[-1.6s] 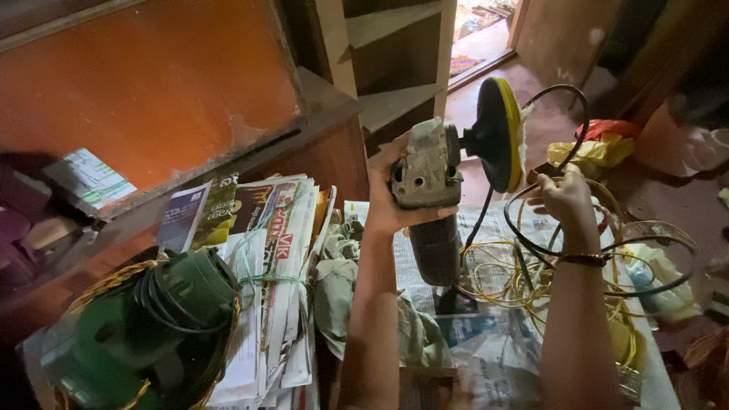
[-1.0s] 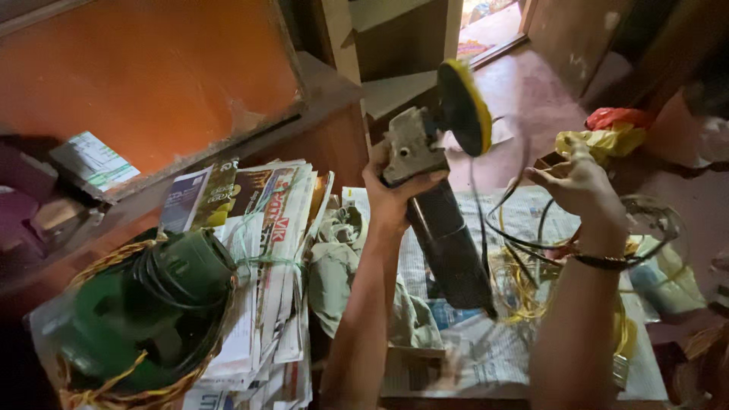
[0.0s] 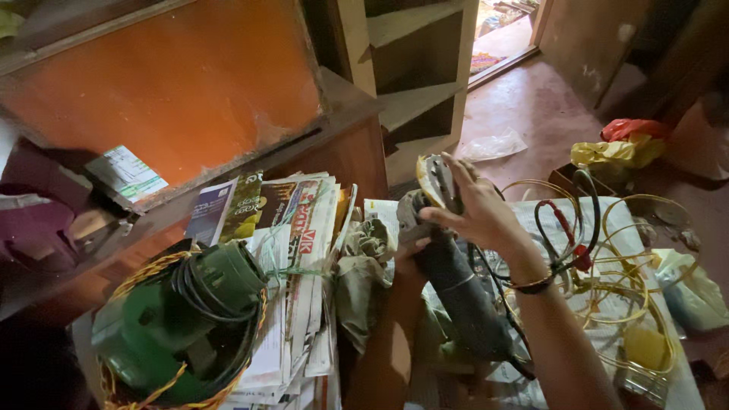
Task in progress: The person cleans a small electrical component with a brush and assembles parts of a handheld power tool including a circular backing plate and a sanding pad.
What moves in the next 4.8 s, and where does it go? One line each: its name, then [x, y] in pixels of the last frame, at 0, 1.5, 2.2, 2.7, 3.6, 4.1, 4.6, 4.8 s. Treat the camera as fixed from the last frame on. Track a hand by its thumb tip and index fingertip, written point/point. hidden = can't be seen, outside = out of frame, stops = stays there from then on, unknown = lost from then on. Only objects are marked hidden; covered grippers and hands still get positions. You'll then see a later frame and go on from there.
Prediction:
black angle grinder: [450, 273] [464, 278] [464, 277] [465, 280] [459, 279] [453, 284] stops
yellow and black backing plate with sanding pad: [439, 186] [475, 198] [477, 196] [480, 196] [473, 193] [457, 196] stops
left hand: [422, 245]/[440, 222] [451, 234]/[429, 211] [455, 235]/[429, 208] [454, 239]/[429, 212] [440, 236]/[420, 203] [415, 232]/[442, 208] [420, 231]/[434, 200] [423, 229]/[427, 199]
right hand: [425, 211]/[446, 154] [476, 188]/[486, 201] [484, 209]/[488, 196] [495, 173]/[485, 169] [480, 208]/[472, 158] [465, 227]/[462, 157] stops

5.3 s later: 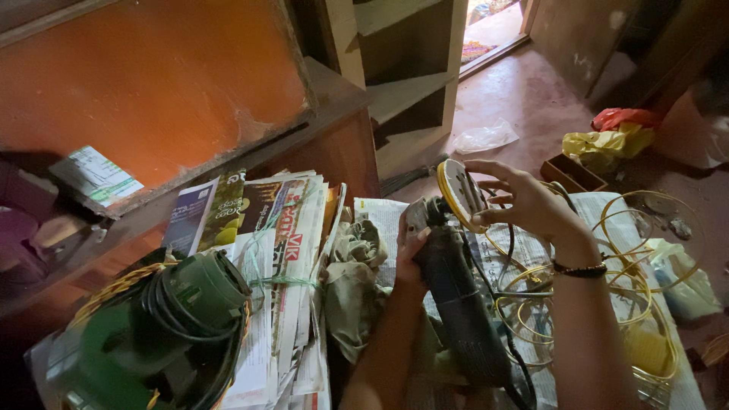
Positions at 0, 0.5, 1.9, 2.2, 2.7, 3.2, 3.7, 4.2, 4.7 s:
right hand: [473, 220]/[465, 165] [473, 222]/[465, 172] [469, 185]/[459, 158] [477, 188]/[474, 188] [488, 175]/[478, 155] [492, 185]/[490, 208] [480, 180]/[473, 185] [471, 174]/[462, 154] [484, 181]/[492, 207]

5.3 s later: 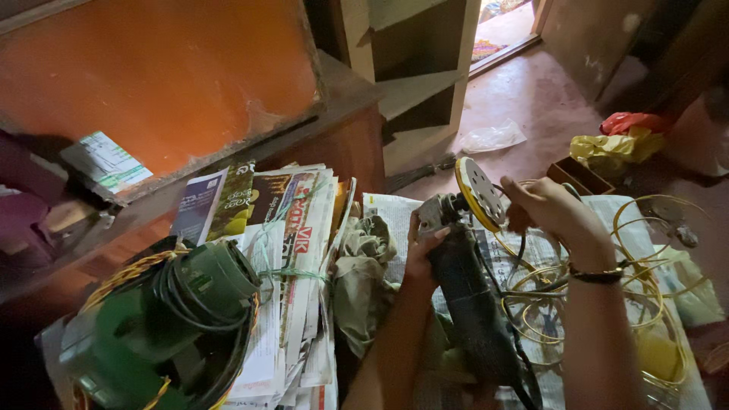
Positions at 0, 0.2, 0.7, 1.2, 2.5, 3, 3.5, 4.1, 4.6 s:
yellow and black backing plate with sanding pad: [481, 194] [481, 197] [481, 190] [483, 191] [489, 198] [485, 196] [498, 207] [500, 209] [498, 200]
left hand: [443, 236]/[434, 205] [445, 237]/[436, 206] [452, 236]/[442, 206] [450, 236]/[441, 205] [455, 238]/[441, 206] [457, 237]/[440, 206] [473, 244]/[439, 205] [476, 241]/[456, 222] [458, 236]/[442, 213]
right hand: [507, 182]/[508, 216] [495, 184]/[494, 210] [459, 197]/[462, 153] [462, 196]/[478, 163] [475, 184]/[479, 166] [482, 226]/[475, 164] [499, 195]/[498, 172] [508, 206]/[501, 171] [500, 208]/[505, 163]

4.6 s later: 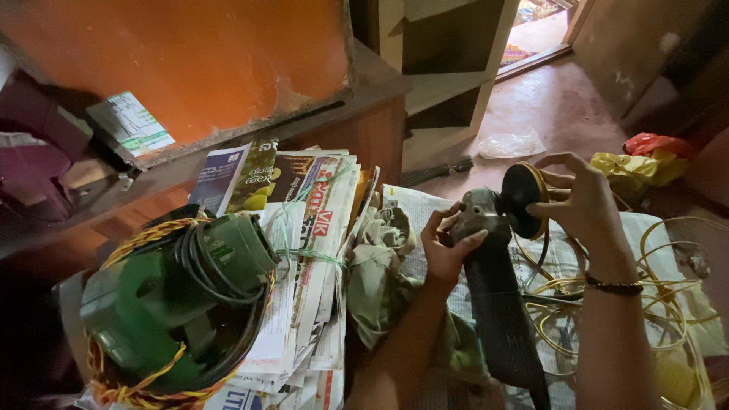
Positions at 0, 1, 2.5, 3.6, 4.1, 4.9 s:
black angle grinder: [494, 285] [479, 288] [478, 304] [486, 297] [484, 288] [482, 290]
yellow and black backing plate with sanding pad: [525, 200] [509, 199] [501, 205] hidden hidden [513, 182]
paintbrush with red handle: [677, 385] [677, 385] outside [524, 200] [533, 187] [517, 202]
left hand: [481, 233]/[465, 208] [455, 225]/[461, 204] [448, 228]/[458, 216] [459, 226]/[469, 211] stops
right hand: [527, 209]/[536, 163] [562, 185]/[560, 166] [644, 395]/[662, 379] [494, 202]/[505, 174] [498, 187]/[505, 174] [483, 202]/[487, 183]

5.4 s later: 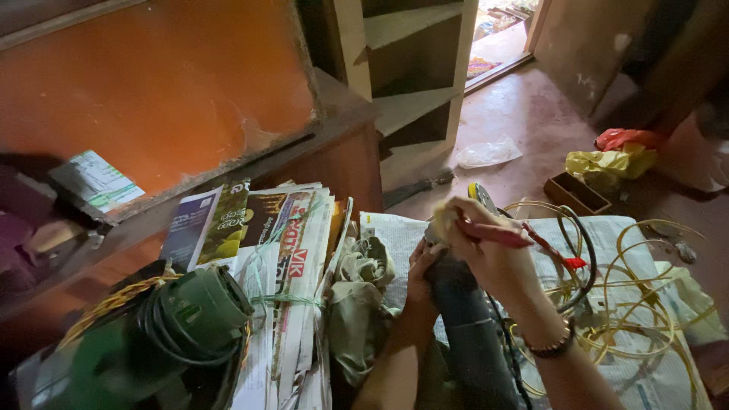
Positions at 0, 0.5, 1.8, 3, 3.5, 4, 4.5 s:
paintbrush with red handle: [473, 229] [468, 239] [468, 222] [480, 228] [478, 213] [487, 219] [481, 228]
right hand: [451, 223]/[451, 206] [447, 234]/[446, 210] [452, 217]/[452, 195] [457, 229]/[459, 214] [461, 212]/[459, 185] [466, 220]/[465, 208] [463, 224]/[462, 217]

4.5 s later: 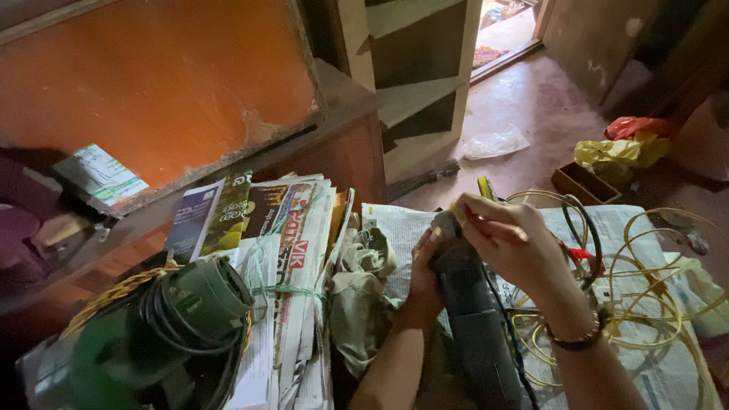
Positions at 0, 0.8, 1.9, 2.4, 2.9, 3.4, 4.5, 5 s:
paintbrush with red handle: [481, 222] [481, 217] [489, 214] [489, 215] [488, 212] [487, 207] [493, 208] [494, 216]
right hand: [462, 218]/[462, 212] [460, 209]/[459, 199] [466, 208]/[465, 198] [470, 205]/[469, 209] [465, 206]/[465, 201] [464, 197]/[463, 179] [471, 204]/[473, 198] [471, 209]/[472, 204]

